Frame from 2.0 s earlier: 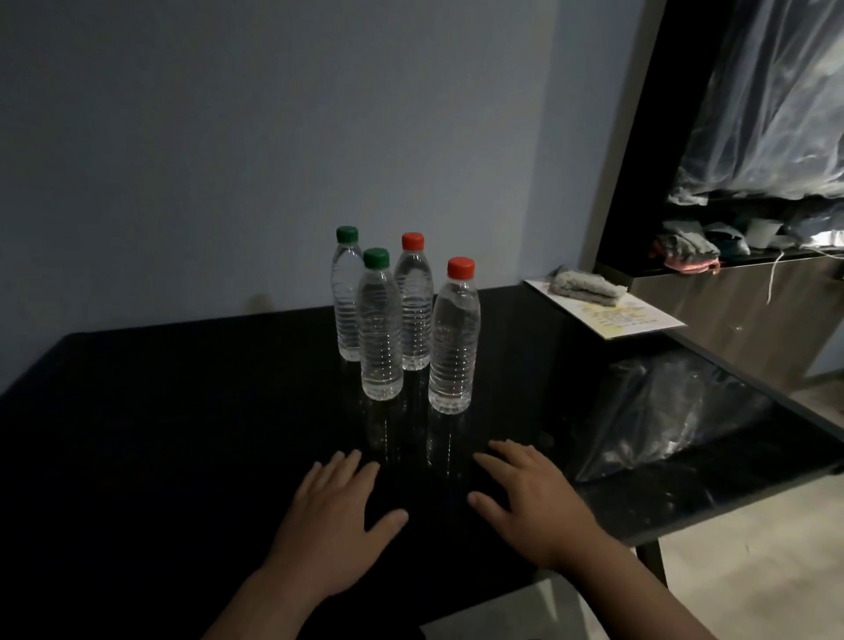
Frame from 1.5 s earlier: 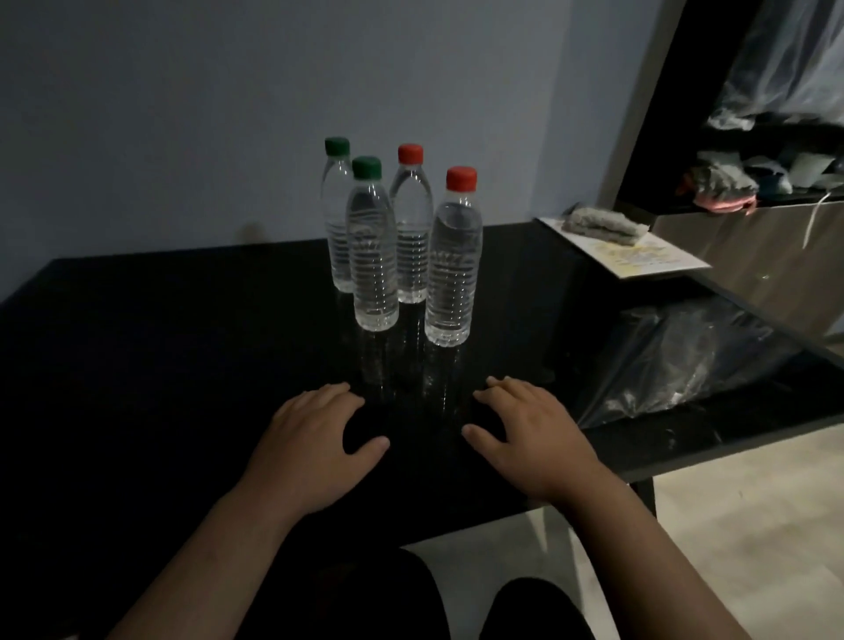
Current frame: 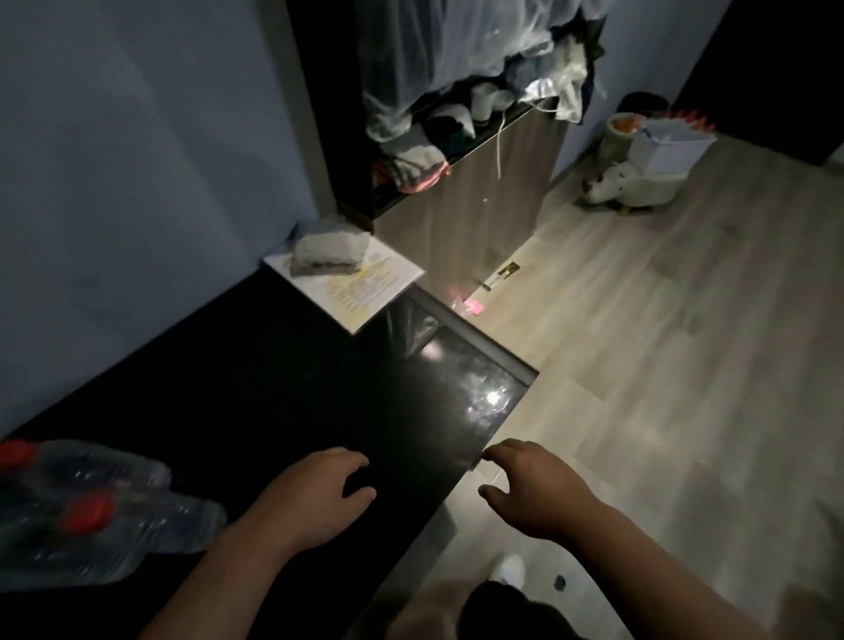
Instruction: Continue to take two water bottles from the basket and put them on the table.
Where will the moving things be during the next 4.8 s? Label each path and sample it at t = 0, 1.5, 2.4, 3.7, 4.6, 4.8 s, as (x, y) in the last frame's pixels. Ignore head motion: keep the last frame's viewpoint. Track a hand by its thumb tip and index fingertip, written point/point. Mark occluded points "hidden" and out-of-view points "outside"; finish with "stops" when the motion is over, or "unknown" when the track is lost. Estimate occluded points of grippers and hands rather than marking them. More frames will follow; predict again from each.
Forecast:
left hand: (380, 482)/(377, 445) (664, 191)/(650, 180) (720, 126)/(704, 123) (723, 33)/(713, 36) (702, 22)/(691, 26) (696, 19)/(683, 25)
right hand: (478, 484)/(477, 452) (750, 222)/(746, 216) (789, 147)/(780, 147) (773, 46)/(769, 49) (749, 29)/(745, 32) (736, 31)/(732, 33)

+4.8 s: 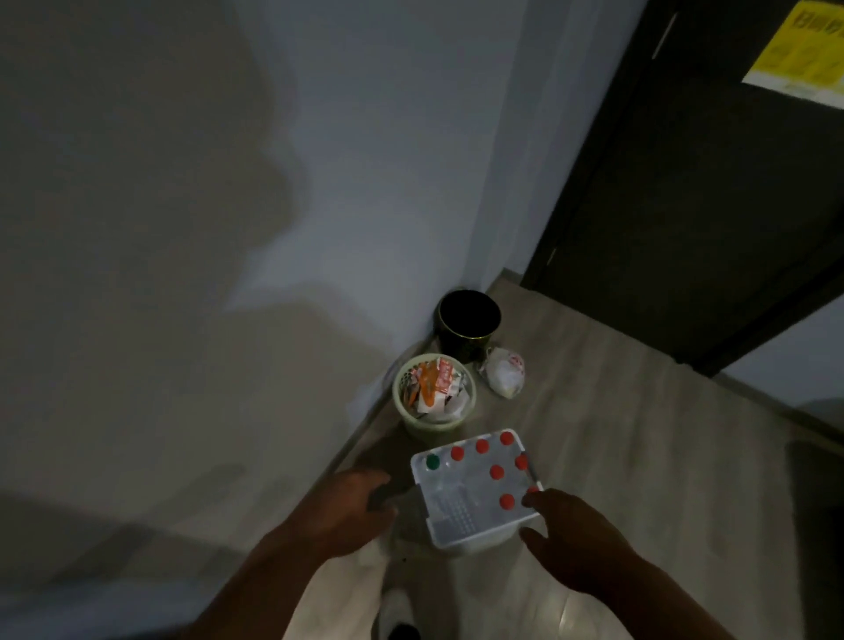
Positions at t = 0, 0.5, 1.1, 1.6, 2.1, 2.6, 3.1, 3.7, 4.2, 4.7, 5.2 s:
green-capped water bottle: (435, 475) (435, 475) (435, 475) (436, 468) (436, 442) (418, 382) (404, 432) outside hidden hidden hidden
red-capped water bottle: (458, 468) (458, 468) (458, 468) (460, 465) (473, 417) (484, 391) (467, 381) outside outside hidden hidden
left hand: (398, 504)/(388, 467) (407, 477)/(395, 457) (440, 467)/(434, 452) (442, 458)/(435, 452) (445, 438)/(434, 416) (431, 356)/(423, 339) (392, 390)/(382, 370) outside unknown
right hand: (514, 527)/(515, 490) (496, 471)/(492, 455) (463, 468)/(457, 446) (457, 461)/(460, 453) (477, 419)/(478, 398) (477, 365)/(488, 336) (455, 365)/(457, 329) outside unknown

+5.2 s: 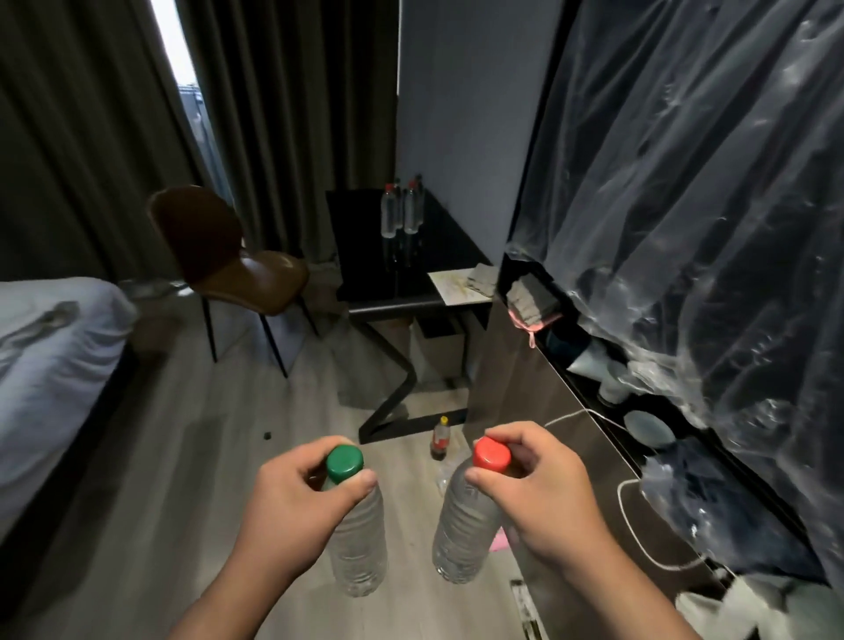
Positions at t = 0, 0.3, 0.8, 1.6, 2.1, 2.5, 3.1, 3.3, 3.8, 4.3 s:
green-capped water bottle: (355, 525) (360, 390) (253, 292) (215, 207) (244, 165) (254, 150) (289, 134) (312, 138) (342, 137) (363, 137)
red-capped water bottle: (470, 516) (446, 383) (324, 299) (263, 213) (282, 175) (284, 159) (308, 146) (328, 145) (350, 140) (363, 134)
left hand: (373, 481)/(363, 463) (360, 377)/(348, 365) (265, 296)/(261, 295) (230, 223)/(223, 219) (252, 178)/(250, 169) (266, 166)/(265, 160) (301, 149)/(303, 152) (324, 158)/(324, 147) (353, 157)/(354, 146) (375, 158)/(376, 149)
right hand: (465, 481)/(479, 446) (437, 380)/(444, 350) (334, 310)/(340, 288) (276, 231)/(282, 216) (292, 193)/(296, 180) (297, 177)/(302, 167) (325, 166)/(331, 158) (341, 165)/(347, 158) (359, 160)/(368, 156) (373, 159)/(380, 153)

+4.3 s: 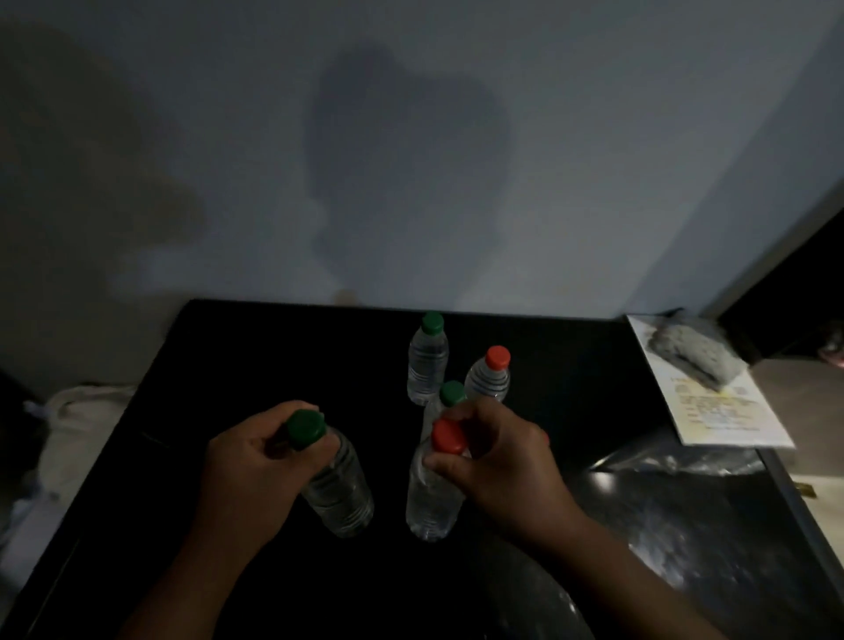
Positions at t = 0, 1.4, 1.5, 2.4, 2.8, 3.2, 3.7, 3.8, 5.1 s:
green-capped water bottle: (332, 478) (273, 557) (279, 549) (306, 476) (310, 428) (312, 420) stops
red-capped water bottle: (437, 484) (368, 547) (366, 542) (374, 464) (371, 412) (369, 404) stops
left hand: (330, 441)/(330, 421) (278, 502)/(265, 523) (283, 499)/(271, 513) (320, 520)/(308, 490) (323, 470)/(312, 453) (324, 470)/(312, 449) (350, 587)/(336, 530) (347, 585)/(336, 533) (348, 584)/(331, 552)
right hand: (426, 462)/(442, 422) (330, 533)/(354, 484) (328, 529)/(353, 481) (358, 528)/(371, 486) (357, 471)/(374, 436) (354, 468)/(376, 443) (396, 584)/(419, 529) (397, 585)/(419, 530) (402, 588)/(425, 544)

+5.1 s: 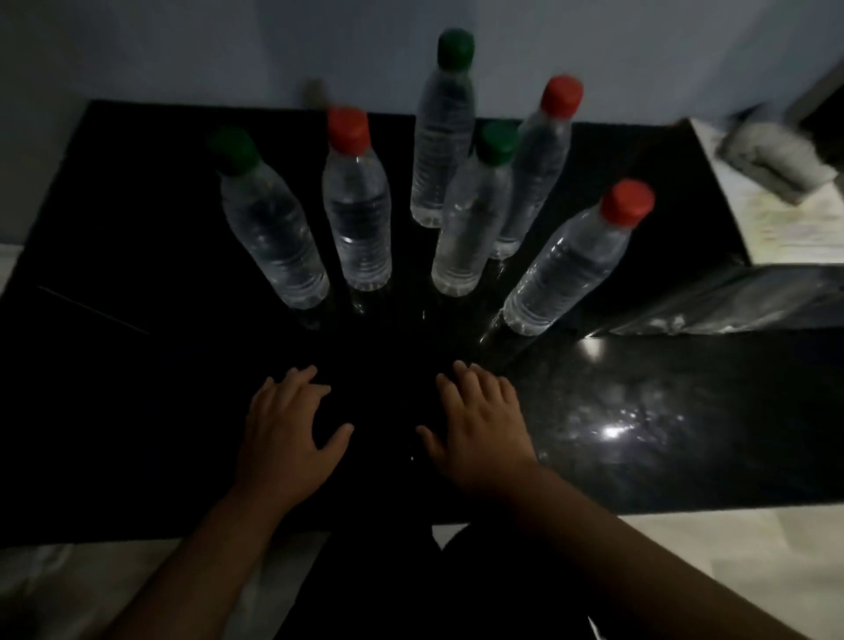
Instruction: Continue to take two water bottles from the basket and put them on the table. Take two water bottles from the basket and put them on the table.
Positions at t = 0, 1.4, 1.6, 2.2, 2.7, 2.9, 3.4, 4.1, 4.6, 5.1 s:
left hand: (354, 425)/(329, 397) outside outside outside outside outside outside outside outside outside
right hand: (421, 427)/(444, 383) outside outside outside outside outside outside outside outside outside

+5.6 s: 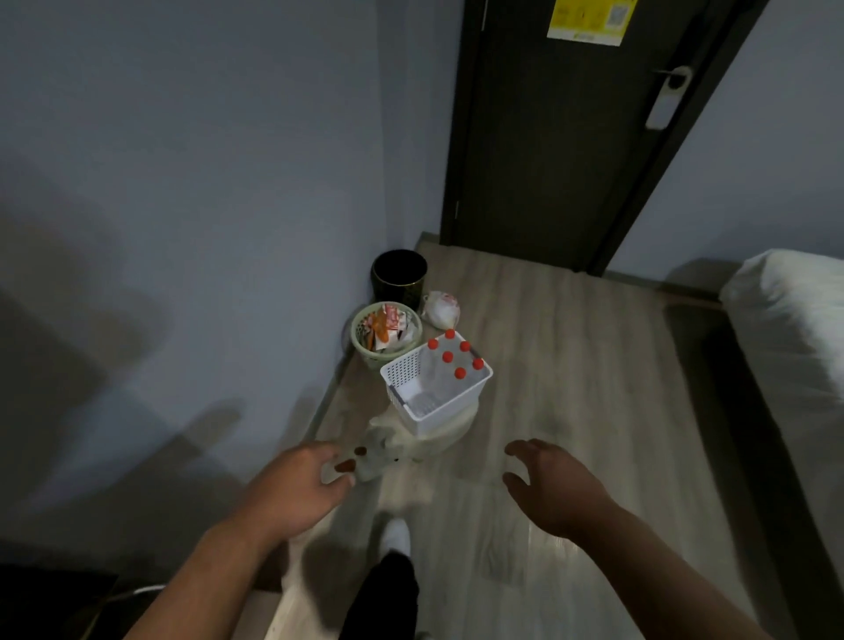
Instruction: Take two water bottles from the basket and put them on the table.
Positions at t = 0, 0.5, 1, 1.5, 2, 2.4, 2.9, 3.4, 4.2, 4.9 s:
red-capped water bottle: (456, 385) (456, 385) (456, 385) (456, 385) (456, 385) (458, 381) (455, 376) (441, 346) (372, 262) (370, 227)
red-capped water bottle: (473, 375) (473, 375) (473, 375) (473, 375) (473, 375) (474, 372) (473, 366) (476, 339) (424, 245) (426, 189)
left hand: (355, 475)/(347, 447) (367, 355)/(360, 344) (408, 324)/(404, 322) (454, 354)/(448, 350) (468, 381)/(462, 369) (467, 379)/(463, 373) (465, 373)/(460, 366) (452, 347)/(447, 328) (374, 249)/(372, 229) (366, 202)/(357, 181)
right hand: (501, 468)/(502, 440) (482, 357)/(483, 343) (501, 334)/(503, 325) (490, 353)/(488, 340) (476, 373)/(475, 359) (474, 374)/(472, 363) (472, 370)/(470, 358) (478, 344)/(476, 329) (429, 231)/(432, 220) (413, 179)/(414, 162)

